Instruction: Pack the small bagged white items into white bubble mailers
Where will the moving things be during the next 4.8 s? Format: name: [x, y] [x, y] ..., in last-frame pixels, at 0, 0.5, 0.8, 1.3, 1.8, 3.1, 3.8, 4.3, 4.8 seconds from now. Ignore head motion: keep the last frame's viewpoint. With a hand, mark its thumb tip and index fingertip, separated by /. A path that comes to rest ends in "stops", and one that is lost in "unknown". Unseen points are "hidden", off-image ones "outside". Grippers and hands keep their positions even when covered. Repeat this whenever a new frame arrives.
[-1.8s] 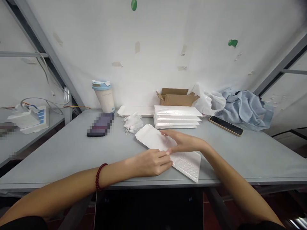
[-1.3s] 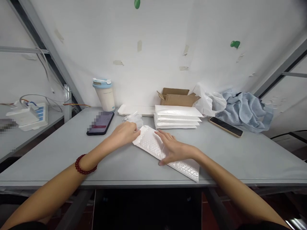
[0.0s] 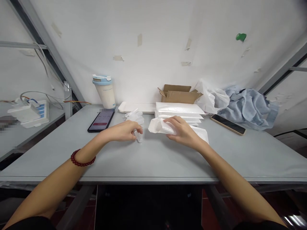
small bagged white item: [138, 135] [143, 122] [145, 123] [151, 127] hidden hidden hidden hidden hidden
left hand: [136, 137]/[142, 136] [145, 126]/[148, 126] [149, 126]/[151, 123] [150, 129]/[148, 126] [154, 135]/[158, 135] [144, 115]/[143, 110] [151, 134]/[155, 138] [131, 118]/[134, 117] [132, 122]/[135, 118]
right hand: [169, 135]/[163, 122] [167, 137]/[161, 125] [167, 137]/[161, 125] [165, 137]/[160, 125] [163, 139]/[158, 127] stops

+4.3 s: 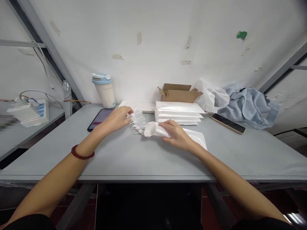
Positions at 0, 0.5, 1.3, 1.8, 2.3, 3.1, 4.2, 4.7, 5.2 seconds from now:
white bubble mailer: [177, 135] [177, 135] [177, 134] [178, 134] [178, 134] [177, 137] [176, 136] [182, 134] [185, 134]
small bagged white item: [135, 114] [137, 114] [144, 122] [145, 122] [152, 125] hidden hidden hidden hidden
left hand: [131, 117]/[134, 116] [132, 121]/[135, 118] [147, 123]/[146, 121] [149, 121]/[147, 119] [150, 127]/[150, 128] [154, 135]/[150, 140] [154, 123]/[150, 135] [154, 134]/[161, 128] [163, 135]/[161, 139]
right hand: [163, 137]/[157, 125] [163, 137]/[157, 125] [163, 135]/[159, 125] [163, 136]/[158, 125] [164, 134]/[160, 123] [162, 141]/[155, 128] [161, 136]/[154, 132] [169, 133]/[160, 130] [164, 130]/[170, 120]

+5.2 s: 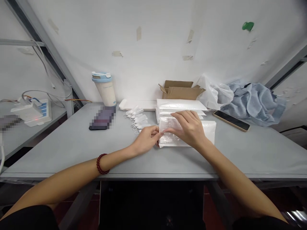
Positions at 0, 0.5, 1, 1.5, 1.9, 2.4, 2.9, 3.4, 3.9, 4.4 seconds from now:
white bubble mailer: [139, 104] [139, 104] [139, 104] [139, 104] [139, 104] [139, 104] [141, 104] [143, 100] [146, 92] [168, 128]
left hand: [165, 133]/[163, 138] [164, 139]/[161, 131] [164, 145]/[165, 140] [163, 141]/[164, 141] [138, 109]/[138, 111] [131, 107]/[134, 106] [130, 106]/[132, 107] [129, 100]/[130, 100] [124, 101]/[123, 103] [156, 136]/[157, 139]
right hand: [166, 128]/[171, 118] [171, 145]/[170, 138] [173, 138]/[172, 144] [173, 138]/[170, 142] [171, 137]/[172, 140] [170, 139]/[170, 139] [167, 142]/[168, 136] [166, 140]/[168, 137] [170, 122]/[170, 117] [168, 130]/[164, 129]

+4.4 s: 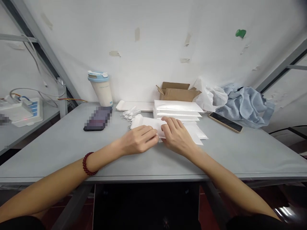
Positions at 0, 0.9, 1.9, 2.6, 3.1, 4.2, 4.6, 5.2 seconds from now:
white bubble mailer: [166, 130] [175, 133] [173, 133] [169, 133] [175, 126] [174, 129] stops
left hand: [153, 137]/[154, 140] [155, 133]/[156, 130] [154, 135]/[154, 135] [152, 132]/[145, 136] [137, 132]/[140, 130] [137, 113]/[138, 113] [131, 114]/[128, 112] [133, 110]/[132, 111]
right hand: [165, 131]/[162, 130] [161, 145]/[159, 132] [159, 147]/[154, 125] [162, 140]/[157, 126] [168, 130]/[165, 120] [164, 134]/[161, 123] stops

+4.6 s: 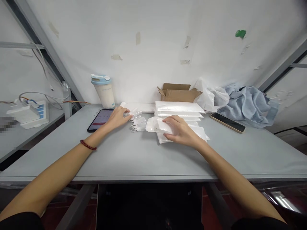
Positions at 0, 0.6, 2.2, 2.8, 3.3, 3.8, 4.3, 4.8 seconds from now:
white bubble mailer: [176, 129] [176, 130] [177, 127] [177, 128] [175, 130] [175, 136] [173, 129] [175, 132]
left hand: [132, 115]/[130, 113] [134, 111]/[133, 112] [134, 126]/[126, 130] [133, 121]/[127, 127] [145, 131]/[140, 137] [150, 135]/[146, 142] [151, 127]/[146, 131] [154, 127]/[149, 139]
right hand: [166, 134]/[162, 123] [166, 135]/[163, 123] [166, 131]/[164, 120] [166, 132]/[164, 121] [165, 136]/[161, 125] [162, 142]/[156, 131] [166, 137]/[160, 123] [165, 134]/[157, 122]

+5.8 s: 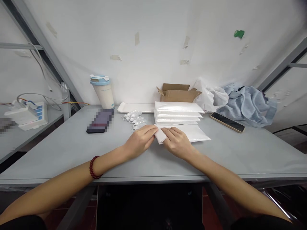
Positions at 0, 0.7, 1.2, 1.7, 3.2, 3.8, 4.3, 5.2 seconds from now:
white bubble mailer: [182, 133] [185, 126] [182, 133] [180, 130] stops
white bubble mailer: [137, 107] [137, 107] [137, 107] [137, 107] [137, 107] [140, 101] [136, 83] [173, 123]
left hand: [153, 135]/[161, 131] [159, 137]/[158, 141] [161, 139]/[157, 142] [159, 136]/[159, 140] [126, 110]/[127, 111] [124, 100]/[126, 99] [116, 103]/[119, 99] [143, 117]/[146, 118]
right hand: [166, 135]/[164, 140] [170, 131]/[164, 132] [163, 141]/[167, 133] [166, 142]/[162, 131] [167, 142]/[164, 129] [167, 142]/[164, 129] [162, 136]/[160, 123] [172, 126]/[164, 121]

